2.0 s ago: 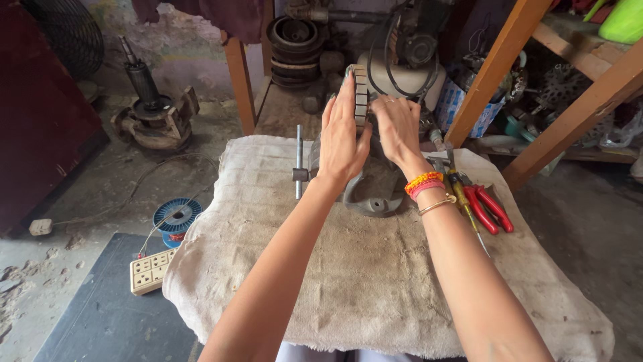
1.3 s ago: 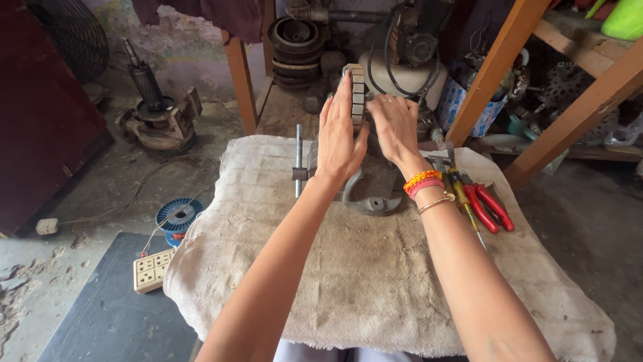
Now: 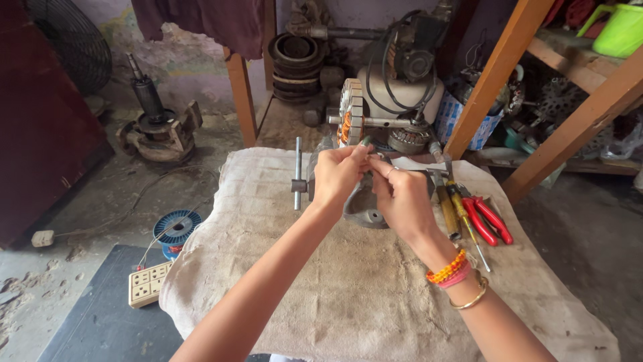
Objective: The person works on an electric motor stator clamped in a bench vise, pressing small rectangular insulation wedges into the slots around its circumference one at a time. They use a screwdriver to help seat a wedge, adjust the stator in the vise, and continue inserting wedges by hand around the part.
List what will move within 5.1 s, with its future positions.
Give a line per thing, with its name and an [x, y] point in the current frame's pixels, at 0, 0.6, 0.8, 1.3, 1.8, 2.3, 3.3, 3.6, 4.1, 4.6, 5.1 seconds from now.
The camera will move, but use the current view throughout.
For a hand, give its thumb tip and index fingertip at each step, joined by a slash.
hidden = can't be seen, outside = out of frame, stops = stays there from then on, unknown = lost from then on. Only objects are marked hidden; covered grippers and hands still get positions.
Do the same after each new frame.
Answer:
thin copper wire: [369, 155] [353, 141] [339, 132] [359, 120] [380, 107] [401, 133] [351, 129] [346, 124] [361, 114] [377, 104] [405, 141]
left hand: [364, 144]/[372, 148] [340, 146]/[354, 141] [332, 132]/[343, 129] [315, 122]/[321, 116] [324, 103]/[336, 103] [317, 127]/[327, 117] [341, 124]/[354, 126] [334, 126]/[349, 123] [325, 122]/[335, 114] [341, 120]/[336, 107] [328, 136]/[329, 116]
right hand: [376, 173]/[369, 155] [398, 147]/[375, 136] [399, 140]/[377, 129] [375, 135]/[370, 127] [387, 107]/[388, 103] [414, 137]/[401, 133] [392, 147]/[364, 130] [400, 134]/[373, 123] [365, 130]/[362, 129] [383, 104]/[379, 105] [410, 140]/[409, 145]

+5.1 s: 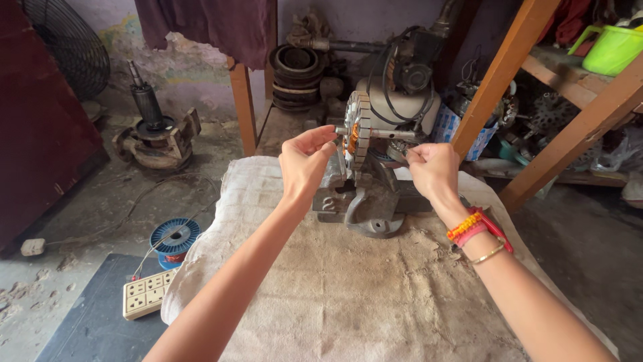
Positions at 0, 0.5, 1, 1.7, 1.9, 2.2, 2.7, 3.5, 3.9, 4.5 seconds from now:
thin copper wire: [404, 152] [383, 160] [349, 139] [350, 150] [384, 119] [385, 123] [404, 162] [362, 147] hidden hidden
left hand: [330, 146]/[331, 127] [373, 167]/[379, 156] [337, 139]/[349, 139] [346, 128]/[351, 125] [340, 130]/[343, 118] [342, 127]/[341, 114] [331, 140]/[332, 118] [352, 152]/[359, 146] [325, 136]/[335, 132] [328, 137]/[337, 133]
right hand: [410, 151]/[408, 156] [395, 160]/[391, 172] [406, 161]/[377, 139] [351, 145]/[345, 161] [386, 120]/[381, 124] [390, 122]/[388, 119] [409, 162]/[407, 160] [387, 173]/[369, 147] [391, 167]/[370, 140] [375, 155]/[371, 145]

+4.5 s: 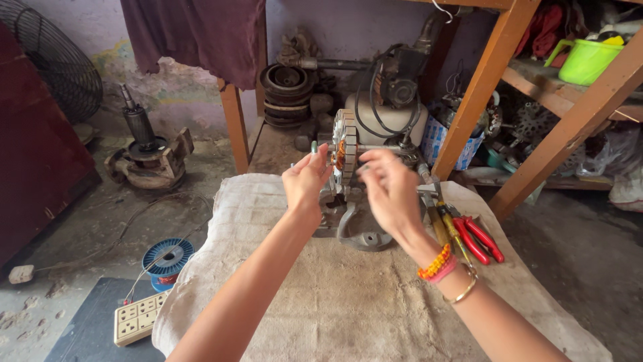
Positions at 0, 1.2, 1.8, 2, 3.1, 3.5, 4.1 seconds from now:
thin copper wire: hidden [387, 186] [351, 162] [337, 151] [356, 139] [364, 134] [401, 170]
left hand: [319, 152]/[327, 147] [325, 156]/[324, 140] [347, 171]/[352, 164] [332, 160]/[339, 156] [296, 153]/[308, 147] [321, 152]/[310, 137] [322, 164]/[326, 139]
right hand: [365, 168]/[361, 159] [398, 200]/[395, 187] [371, 163]/[349, 140] [379, 165]/[362, 141] [338, 179]/[344, 153] [364, 134]/[370, 123] [407, 175]/[403, 160]

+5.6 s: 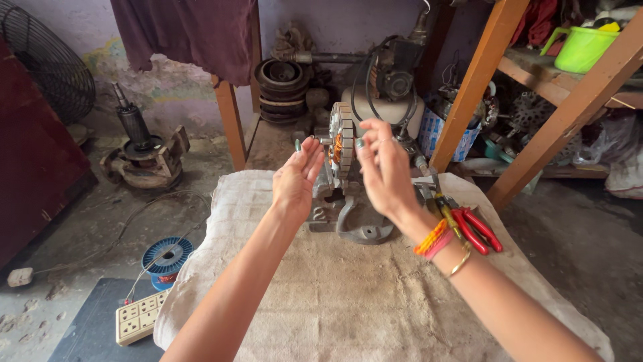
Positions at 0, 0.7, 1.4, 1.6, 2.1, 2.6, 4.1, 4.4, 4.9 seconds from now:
thin copper wire: hidden [378, 122] [382, 200] [372, 172] [332, 148] hidden [380, 130] [382, 129] [404, 166]
left hand: [301, 149]/[311, 141] [321, 148]/[311, 129] [356, 185]/[372, 165] [360, 175]/[367, 167] [320, 153]/[330, 150] [304, 148]/[310, 142] [325, 151]/[320, 127] [327, 160]/[324, 131] [308, 159]/[313, 142]
right hand: [357, 139]/[358, 126] [380, 121]/[386, 107] [382, 214]/[381, 190] [381, 203]/[383, 170] [376, 158]/[363, 127] [343, 162]/[349, 137] [384, 130]/[395, 122] [384, 128]/[396, 123] [409, 164]/[413, 154]

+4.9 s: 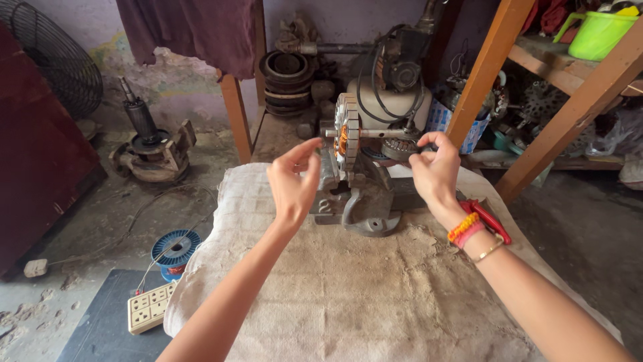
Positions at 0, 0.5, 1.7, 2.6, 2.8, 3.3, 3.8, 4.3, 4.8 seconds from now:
thin copper wire: [411, 158] [386, 164] hidden [389, 131] [395, 156] [377, 161] [339, 139] [352, 129] [367, 118]
left hand: [314, 151]/[319, 135] [371, 168]/[376, 161] [322, 134]/[330, 129] [332, 129]/[332, 117] [320, 139]/[317, 122] [364, 165]/[371, 154] [328, 142]/[338, 138] [317, 136]/[323, 129] [330, 125]/[328, 121]
right hand: [416, 156]/[420, 146] [414, 165]/[421, 145] [377, 130]/[389, 105] [393, 133]/[399, 117] [399, 157]/[403, 141] [399, 155]/[406, 135] [378, 142]/[374, 113] [359, 154]/[379, 118] [371, 116]/[381, 102]

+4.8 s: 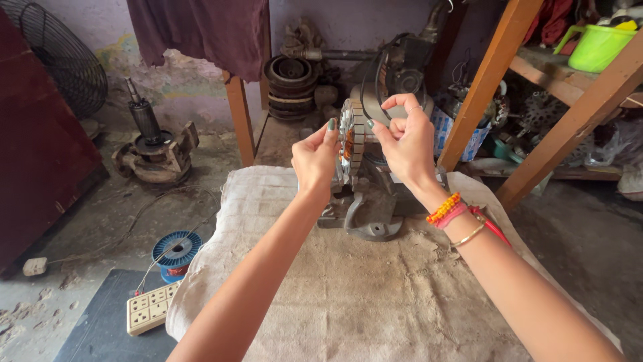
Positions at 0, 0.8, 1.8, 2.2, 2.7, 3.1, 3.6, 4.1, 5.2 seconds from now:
thin copper wire: [371, 124] [381, 190] hidden hidden [382, 121] [388, 127] [396, 132] [412, 196] [376, 177]
left hand: [333, 129]/[332, 126] [360, 180]/[376, 161] [315, 146]/[326, 142] [325, 139]/[314, 127] [330, 140]/[316, 120] [331, 154]/[320, 124] [333, 171]/[327, 131] [344, 174]/[361, 148] [370, 184]/[368, 183]
right hand: [374, 122]/[385, 108] [385, 198]/[384, 177] [381, 148]/[376, 114] [342, 159]/[343, 169] [383, 120]/[394, 103] [390, 127]/[399, 114] [399, 134]/[405, 125] [415, 202]/[416, 183] [391, 165]/[373, 130]

